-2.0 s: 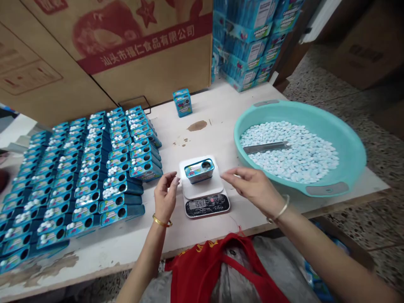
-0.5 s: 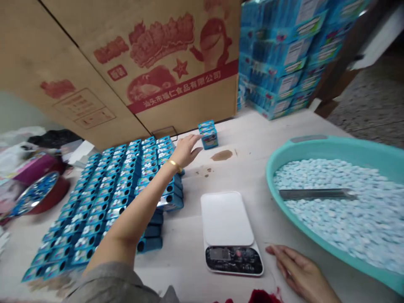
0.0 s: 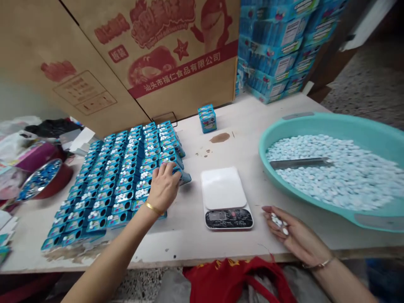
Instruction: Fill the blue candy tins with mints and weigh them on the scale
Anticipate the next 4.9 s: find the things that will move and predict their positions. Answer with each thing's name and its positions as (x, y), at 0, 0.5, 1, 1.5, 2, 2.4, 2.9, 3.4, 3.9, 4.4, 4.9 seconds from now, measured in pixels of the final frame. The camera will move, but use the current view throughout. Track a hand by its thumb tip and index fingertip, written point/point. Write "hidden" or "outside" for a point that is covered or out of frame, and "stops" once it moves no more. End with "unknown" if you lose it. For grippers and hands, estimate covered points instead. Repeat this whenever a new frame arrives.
blue candy tin: (179, 176) (231, 180) (226, 180) (226, 180) (249, 157) (283, 136) (233, 159) (224, 178) stops
handful of white mints: (279, 223) (281, 244) (274, 243) (251, 192) (261, 172) (299, 156) (286, 177) (268, 216) (280, 238) (267, 223) (259, 211)
left hand: (182, 179)/(180, 179) (234, 183)/(233, 177) (197, 201)/(196, 199) (205, 199)/(201, 184) (237, 162)/(250, 153) (273, 143)/(291, 143) (234, 169)/(227, 158) (223, 193)/(212, 174) (279, 248)/(275, 244) (260, 225)/(263, 224) (236, 183)/(242, 179)
right hand: (268, 207)/(263, 209) (271, 232)/(268, 226) (267, 232)/(262, 231) (243, 186)/(244, 189) (271, 160)/(266, 160) (297, 144)/(300, 135) (283, 165)/(280, 162) (264, 202)/(259, 199) (270, 224)/(265, 217) (259, 209)/(255, 202) (259, 200)/(250, 193)

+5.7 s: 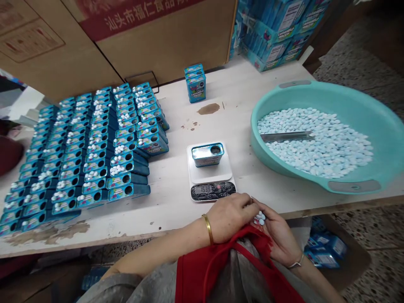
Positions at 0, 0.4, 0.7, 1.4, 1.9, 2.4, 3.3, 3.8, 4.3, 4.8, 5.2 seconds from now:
blue candy tin: (208, 155) (208, 155) (208, 155) (208, 155) (208, 155) (211, 153) (187, 88) (193, 93) stops
blue candy tin: (153, 144) (153, 144) (153, 144) (153, 144) (153, 144) (153, 144) (152, 142) (152, 140) (219, 152) (215, 151) (215, 151)
handful of white mints: (259, 218) (250, 207) (251, 207) (263, 216) (251, 201) (242, 168) (239, 179) (238, 198) (256, 207) (259, 215) (254, 215)
left hand: (256, 218)/(254, 214) (220, 151)/(224, 151) (214, 147)/(217, 146) (264, 233)/(257, 228) (215, 162)/(198, 131) (208, 159)/(212, 146) (190, 91)/(187, 74) (153, 148)/(153, 149) (218, 154)/(215, 153) (255, 216)/(252, 209) (252, 215)/(246, 210)
right hand: (249, 202)/(247, 198) (244, 195)/(237, 190) (246, 194)/(240, 190) (250, 206)/(246, 200) (245, 185)/(237, 185) (238, 151)/(230, 154) (233, 166)/(227, 169) (230, 187)/(224, 185) (247, 193)/(241, 190) (246, 194)/(237, 193) (240, 199)/(236, 196)

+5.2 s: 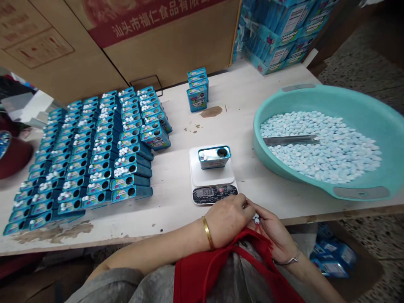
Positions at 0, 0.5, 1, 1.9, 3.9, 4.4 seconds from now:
blue candy tin: (214, 157) (214, 157) (214, 157) (214, 157) (192, 98) (197, 97)
handful of white mints: (256, 220) (246, 191) (267, 208) (253, 205) hidden hidden
left hand: (254, 220)/(248, 214) (224, 154)/(229, 154) (184, 143)/(186, 137) (206, 162)/(207, 149) (190, 104)/(191, 93) (195, 105)/(194, 87)
right hand: (242, 203)/(238, 201) (241, 179)/(235, 175) (259, 197)/(254, 191) (246, 198)/(240, 191) unknown

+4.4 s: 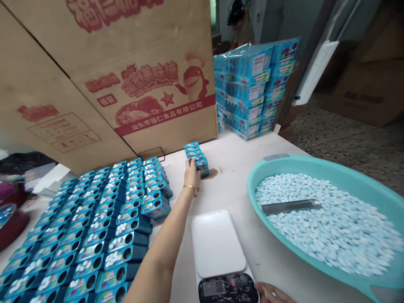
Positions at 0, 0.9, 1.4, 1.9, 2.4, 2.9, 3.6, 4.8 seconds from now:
blue candy tin: (156, 207) (224, 236) (223, 236) (223, 236) (223, 236) (230, 243) (221, 243) (222, 239)
handful of white mints: hidden outside outside outside (266, 267) (257, 262) (249, 265) outside
left hand: (198, 172)/(196, 158) (223, 241)/(219, 242) outside outside (214, 260)/(207, 239) (232, 262)/(248, 259) (223, 259)/(234, 259) outside

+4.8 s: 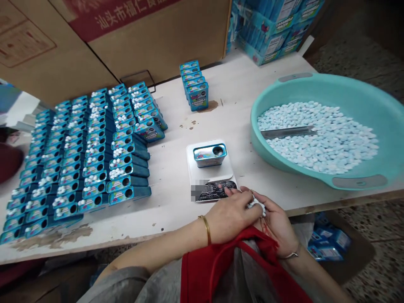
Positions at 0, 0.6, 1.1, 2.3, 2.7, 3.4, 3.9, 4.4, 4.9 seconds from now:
blue candy tin: (210, 155) (210, 155) (210, 155) (210, 155) (209, 146) (198, 101) stops
blue candy tin: (149, 130) (149, 130) (149, 130) (149, 130) (149, 130) (149, 130) (166, 130) (218, 149) (210, 152)
handful of white mints: (258, 206) (249, 200) (252, 196) (245, 209) (244, 206) (247, 206) (248, 206) (258, 205) (261, 212)
left hand: (257, 215)/(256, 211) (235, 174)/(240, 170) (218, 146)/(219, 147) (210, 169)/(211, 154) (215, 146)/(213, 134) (180, 110)/(178, 99) (169, 132)/(166, 132) (226, 161)/(224, 153) (255, 212)/(255, 207)
right hand: (248, 195)/(241, 187) (246, 191)/(243, 185) (247, 186)/(243, 181) (237, 197)/(232, 196) (235, 193)/(231, 193) unknown

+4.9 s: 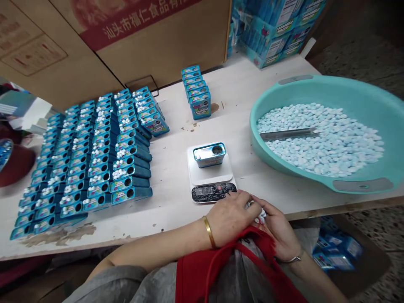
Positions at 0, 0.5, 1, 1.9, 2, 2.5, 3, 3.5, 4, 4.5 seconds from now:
blue candy tin: (210, 155) (210, 155) (210, 155) (216, 161) (216, 161) (209, 160) (206, 152) (209, 154) stops
handful of white mints: (259, 215) (247, 201) (244, 193) (241, 183) (242, 179) (240, 177) (247, 183) (249, 201) (259, 214) (246, 203)
left hand: (254, 215)/(254, 209) (219, 180)/(210, 164) (198, 163)/(191, 147) (214, 166)/(216, 149) (213, 168)/(221, 154) (208, 168)/(218, 156) (210, 160)/(203, 147) (244, 208)/(247, 200) (257, 222)/(253, 216) (226, 179)/(221, 155)
right hand: (247, 200)/(241, 195) (242, 190)/(235, 183) (241, 182)/(232, 175) (238, 171)/(234, 166) (240, 167)/(238, 161) (238, 165)/(234, 159) (244, 173)/(239, 167) (242, 189)/(237, 184) (249, 202)/(245, 195) (240, 194)/(239, 190)

